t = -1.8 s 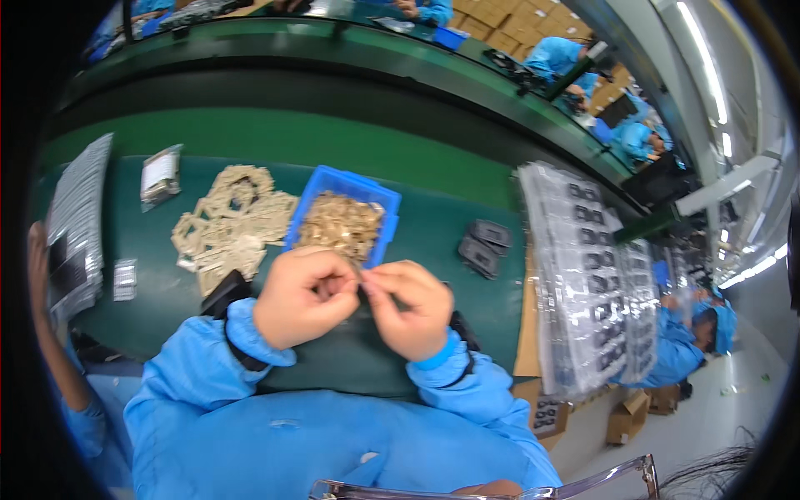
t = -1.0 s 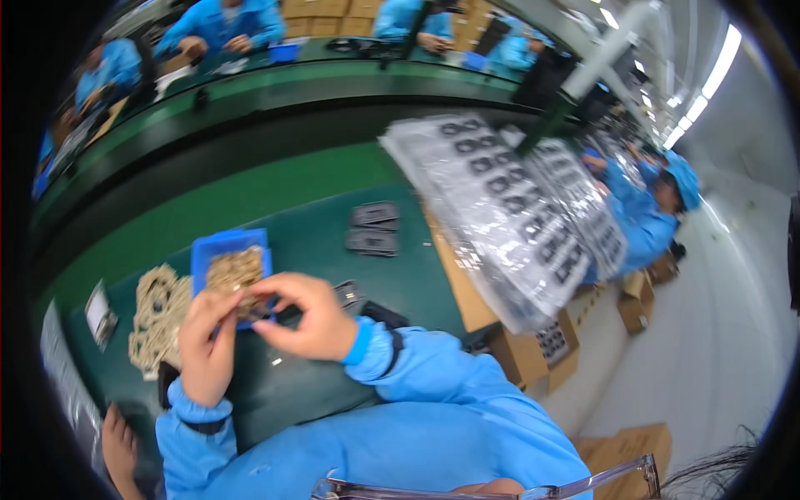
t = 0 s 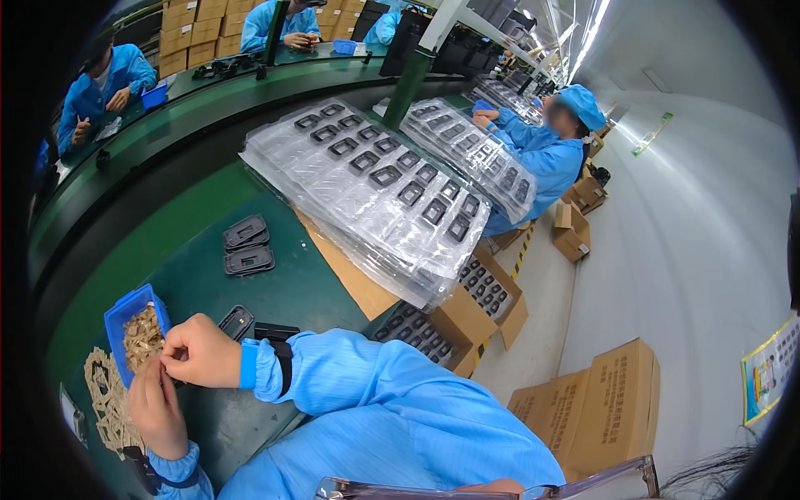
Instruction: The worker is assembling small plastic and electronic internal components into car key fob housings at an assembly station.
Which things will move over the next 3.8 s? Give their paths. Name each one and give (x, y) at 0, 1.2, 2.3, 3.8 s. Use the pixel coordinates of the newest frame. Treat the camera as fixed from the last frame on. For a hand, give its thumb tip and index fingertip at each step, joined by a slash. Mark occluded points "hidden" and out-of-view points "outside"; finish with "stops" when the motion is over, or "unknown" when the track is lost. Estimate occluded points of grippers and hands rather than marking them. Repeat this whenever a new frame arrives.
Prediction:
thin black adhesive gasket: (160, 356) (176, 354) (169, 366) (215, 349)
left hand: (159, 373)/(153, 360) (173, 374)/(163, 360) (160, 373)/(155, 370) (206, 373)/(204, 355)
right hand: (168, 362)/(172, 362) (183, 352)/(179, 353) (179, 366)/(179, 364) (238, 376)/(222, 347)

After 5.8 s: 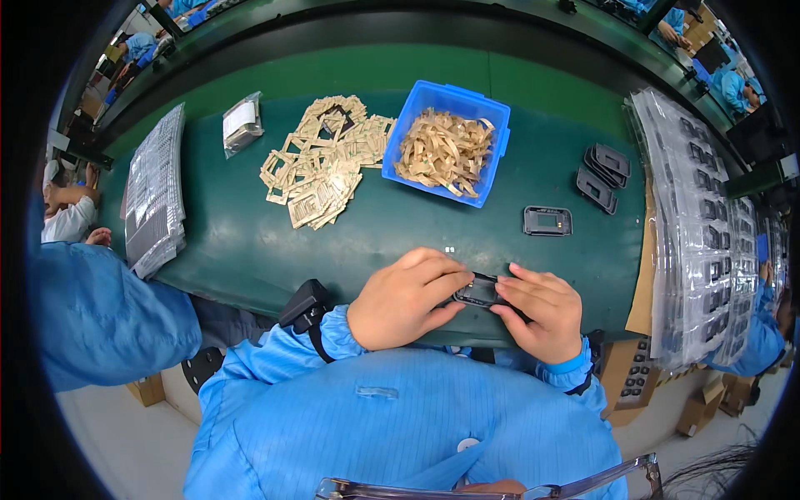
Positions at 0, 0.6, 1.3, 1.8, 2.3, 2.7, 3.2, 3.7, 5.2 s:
black key fob housing: (480, 290) (477, 289) (477, 283) (480, 283) (477, 281) (476, 278) (533, 192) (480, 160) (485, 154)
left hand: (456, 307)/(470, 278) (456, 307)/(472, 286) (460, 315)/(476, 288) (463, 300)/(478, 268) (473, 302)/(481, 264) (472, 301)/(481, 263) (499, 226)/(536, 176) (463, 159)/(467, 148) (422, 153)/(424, 145)
right hand: (499, 307)/(502, 288) (496, 309)/(500, 289) (502, 299)/(502, 282) (502, 296)/(499, 286) (500, 306)/(493, 296) (513, 285)/(507, 277) (546, 181)/(536, 171) (496, 161)/(490, 150) (511, 170)/(501, 145)

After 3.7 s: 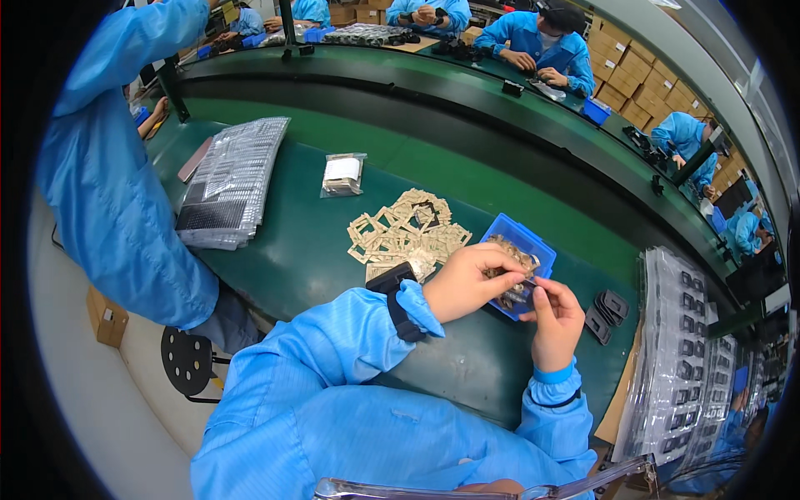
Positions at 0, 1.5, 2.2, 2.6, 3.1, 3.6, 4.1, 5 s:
black key fob housing: (526, 285) (531, 282) (522, 307) (530, 312) (521, 313) (527, 313) (528, 304) (530, 298)
left hand: (517, 282)/(521, 274) (488, 267)/(492, 263) (509, 308)/(519, 295) (513, 311)/(522, 300) (516, 307)/(523, 300) (519, 308)/(516, 302) (521, 298)/(528, 281) (512, 293)/(517, 272)
right hand: (536, 289)/(534, 280) (546, 298)/(544, 279) (517, 313)/(523, 303) (526, 312)/(532, 310) (532, 308)/(535, 310) (534, 306)/(537, 297) (533, 311)/(535, 283) (541, 307)/(546, 290)

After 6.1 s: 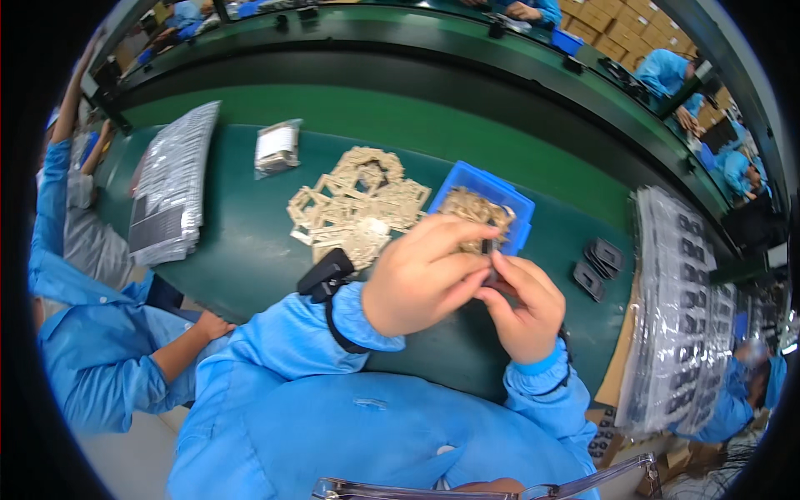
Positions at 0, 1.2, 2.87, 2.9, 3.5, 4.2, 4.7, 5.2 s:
black key fob housing: (490, 265) (518, 240) (492, 269) (492, 269) (492, 267) (491, 273) hidden hidden
left hand: (477, 274)/(484, 260) (444, 213)/(451, 200) (480, 272)/(490, 256) (481, 272)/(490, 256) (480, 270)/(491, 257) (486, 270)/(491, 254) (493, 255)/(492, 247) (497, 260)/(509, 248)
right hand: (477, 291)/(492, 254) (532, 265)/(535, 232) (501, 271)/(507, 269) (501, 271)/(507, 269) (500, 270)/(506, 269) (511, 252)/(507, 254) (510, 231)/(515, 236) (511, 225)/(527, 211)

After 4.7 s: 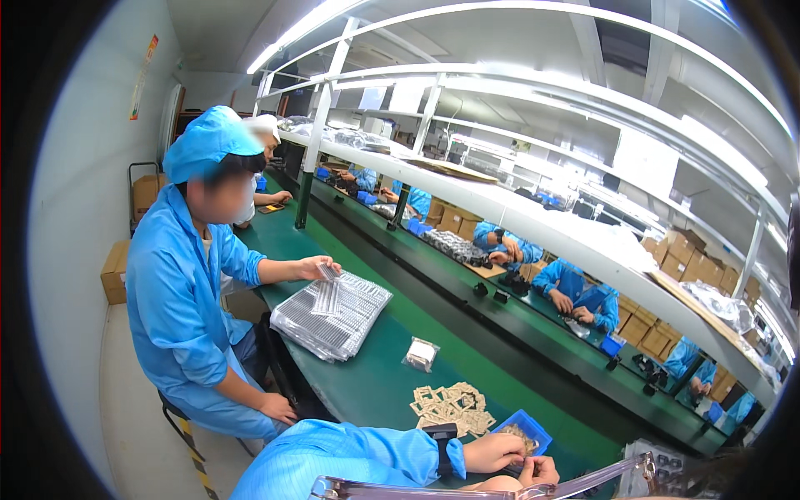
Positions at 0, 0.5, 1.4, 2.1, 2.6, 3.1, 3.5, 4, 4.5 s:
black key fob housing: hidden hidden (522, 454) (520, 457) (518, 462) (519, 449) (530, 443) (539, 440) (539, 440)
right hand: (529, 458)/(531, 462) (532, 455)/(544, 448) (507, 478)/(530, 461) (513, 484)/(535, 463) (511, 481)/(531, 463) (498, 486)/(523, 461) (507, 481)/(531, 457) (524, 478)/(540, 457) (528, 477)/(540, 458)

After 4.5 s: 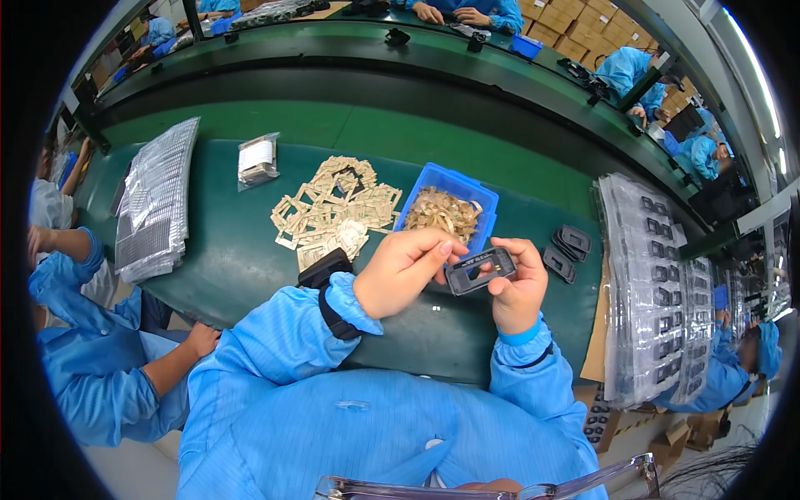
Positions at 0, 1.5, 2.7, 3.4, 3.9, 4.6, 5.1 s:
black key fob housing: (480, 270) (517, 283) (512, 265) stops
black key fob housing: (559, 262) (559, 262) (559, 255) (494, 344) (494, 344) hidden hidden
tan paper-backed adhesive frame: hidden hidden hidden hidden (313, 254) (320, 254) (357, 223)
left hand: (450, 252)/(461, 253) (466, 291)/(480, 284) (469, 331)/(476, 328) (308, 275)/(307, 258) (306, 272)/(305, 264) (309, 270)/(307, 266) (350, 236)/(348, 226)
right hand: (489, 291)/(494, 238) (522, 290)/(521, 259) (572, 252)/(574, 245) (515, 398)/(527, 373) (631, 496)/outside (417, 352)/(405, 340) (444, 272)/(434, 262)

